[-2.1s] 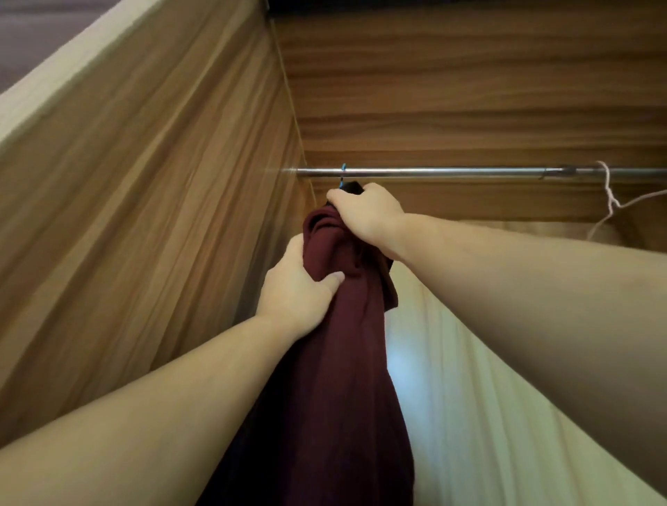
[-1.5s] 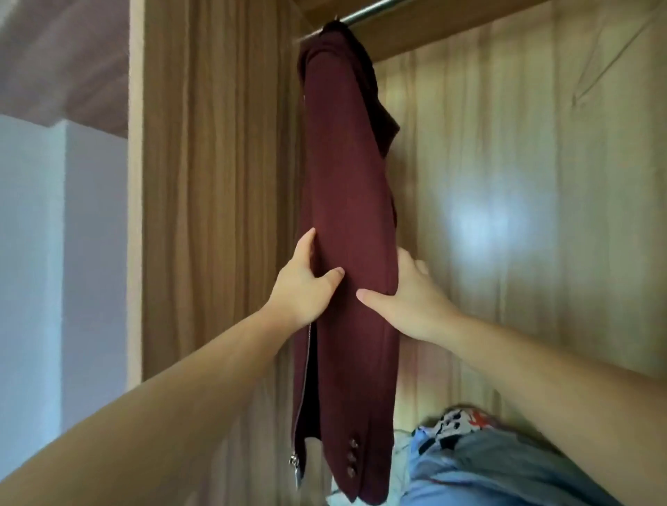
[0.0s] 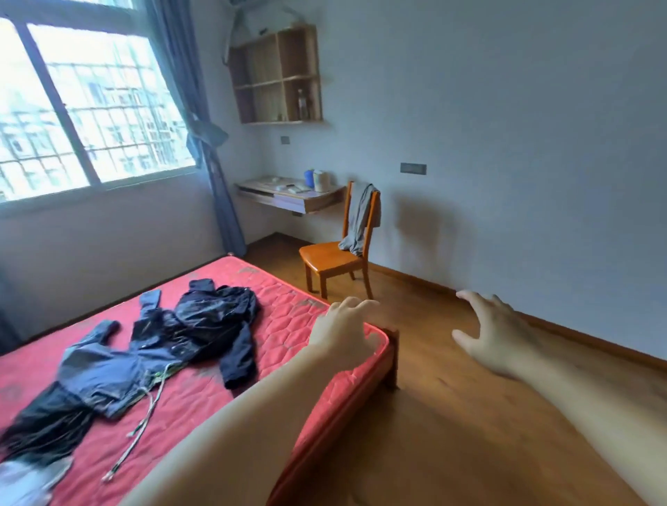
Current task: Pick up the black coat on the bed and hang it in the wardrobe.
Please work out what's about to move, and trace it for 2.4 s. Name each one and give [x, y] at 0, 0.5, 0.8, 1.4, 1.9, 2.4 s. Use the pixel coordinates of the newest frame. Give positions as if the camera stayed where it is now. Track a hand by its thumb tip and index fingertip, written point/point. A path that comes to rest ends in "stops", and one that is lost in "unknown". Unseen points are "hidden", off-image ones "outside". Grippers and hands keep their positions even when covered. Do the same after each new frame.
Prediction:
left hand: [374, 334]/[379, 300] [195, 361]/[196, 329] [177, 355]/[176, 328] [217, 291]/[209, 277] [200, 265]/[192, 256] [195, 285]/[186, 281]
right hand: [451, 328]/[457, 291] [272, 327]/[272, 291] [254, 320]/[254, 289] [275, 263]/[271, 245] [230, 243]/[228, 230] [223, 273]/[219, 265]

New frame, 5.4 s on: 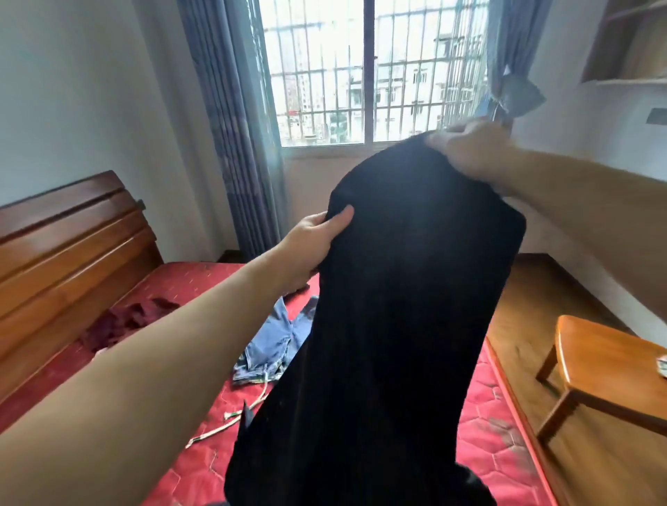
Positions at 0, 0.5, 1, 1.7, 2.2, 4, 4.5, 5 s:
black coat: [396, 334] [422, 382] [453, 333] [383, 376] [434, 400] hidden hidden [406, 352]
left hand: [355, 218]/[365, 226] [455, 281]/[443, 251] [425, 301]/[421, 298] [368, 237]/[360, 239] [426, 314]/[421, 300] unknown
right hand: [428, 141]/[434, 154] [451, 263]/[443, 254] [453, 189]/[479, 165] [427, 351]/[415, 358] [440, 193]/[442, 209] unknown

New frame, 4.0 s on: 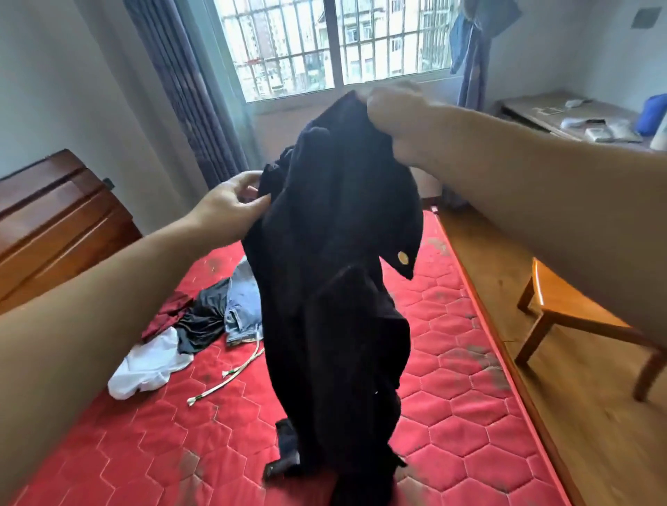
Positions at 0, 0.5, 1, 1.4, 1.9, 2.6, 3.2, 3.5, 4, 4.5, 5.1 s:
black coat: hidden hidden [354, 285] [321, 322] [345, 284] [370, 296] [334, 303] [359, 287] [397, 276] [372, 313] [139, 441]

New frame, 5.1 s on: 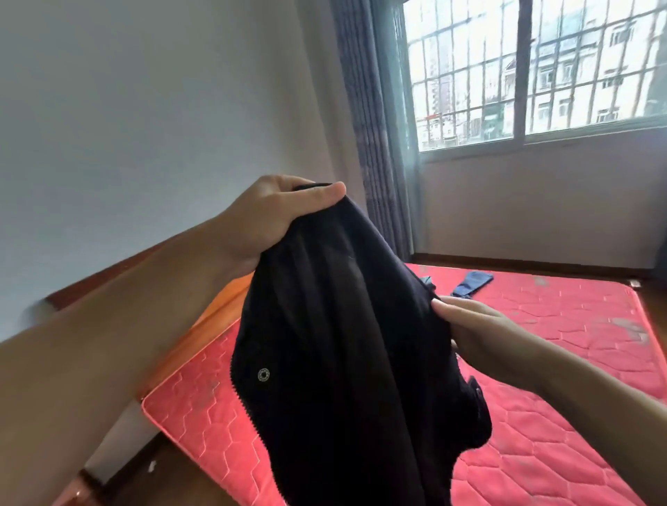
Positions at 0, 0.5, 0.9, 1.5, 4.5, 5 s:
black coat: [354, 360] [225, 500] outside hidden hidden hidden
left hand: [346, 189]/[345, 218] [217, 225]/[215, 263] outside unknown
right hand: [431, 300]/[408, 313] [280, 359]/[275, 343] [27, 345]/[21, 389] unknown

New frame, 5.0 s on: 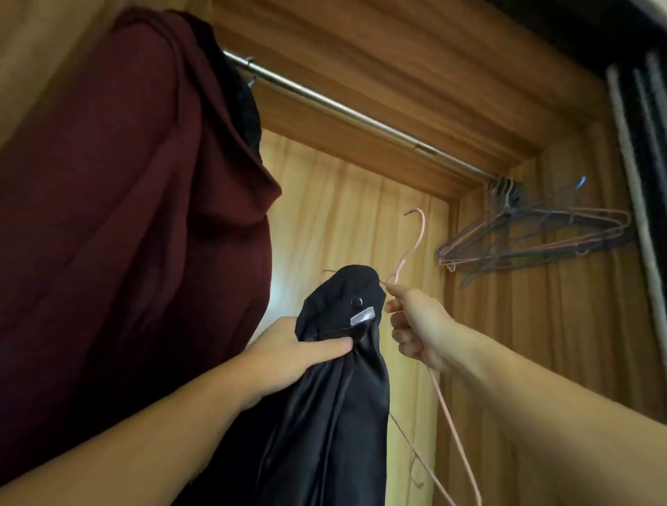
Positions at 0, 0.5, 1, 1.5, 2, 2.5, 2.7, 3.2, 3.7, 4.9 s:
pink wire hanger: [401, 323] outside hidden hidden hidden hidden hidden hidden hidden hidden
left hand: [352, 345]/[353, 337] outside unknown
right hand: [386, 288]/[389, 315] outside unknown

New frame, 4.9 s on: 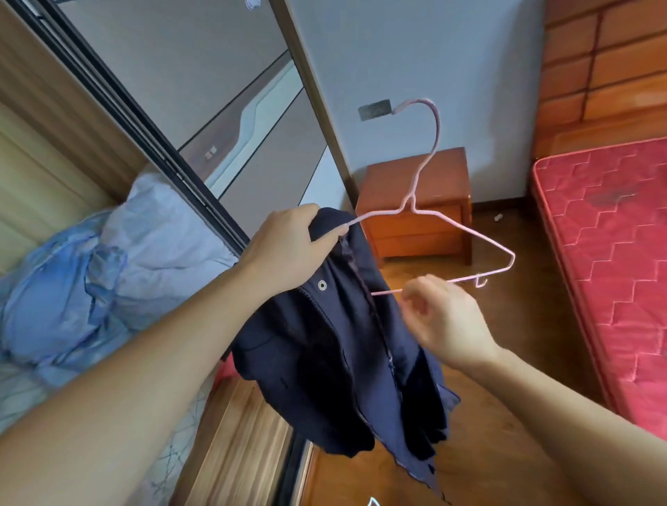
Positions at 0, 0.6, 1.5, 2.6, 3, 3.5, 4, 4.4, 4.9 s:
black coat: [339, 349] [300, 369] [304, 338] [332, 339] [328, 339] [337, 324] [369, 326] [339, 304] [192, 275]
pink wire hanger: [417, 235] [318, 256] [278, 250] [314, 236] [301, 270] [291, 229] [290, 213] [239, 160] [35, 123]
left hand: [343, 221]/[320, 233] [231, 269]/[214, 285] [214, 274]/[194, 301] [200, 240]/[208, 247] [162, 211]/[151, 202] [180, 203]/[188, 192] [232, 189]/[232, 169] [168, 130]/[179, 129] outside/[18, 97]
right hand: [401, 301]/[403, 295] [403, 277]/[399, 279] [310, 215]/[318, 221] [284, 217]/[292, 241] [265, 256]/[246, 274] [245, 188]/[234, 186] [225, 177]/[226, 163] [393, 242]/[378, 232] [119, 140]/[173, 174]

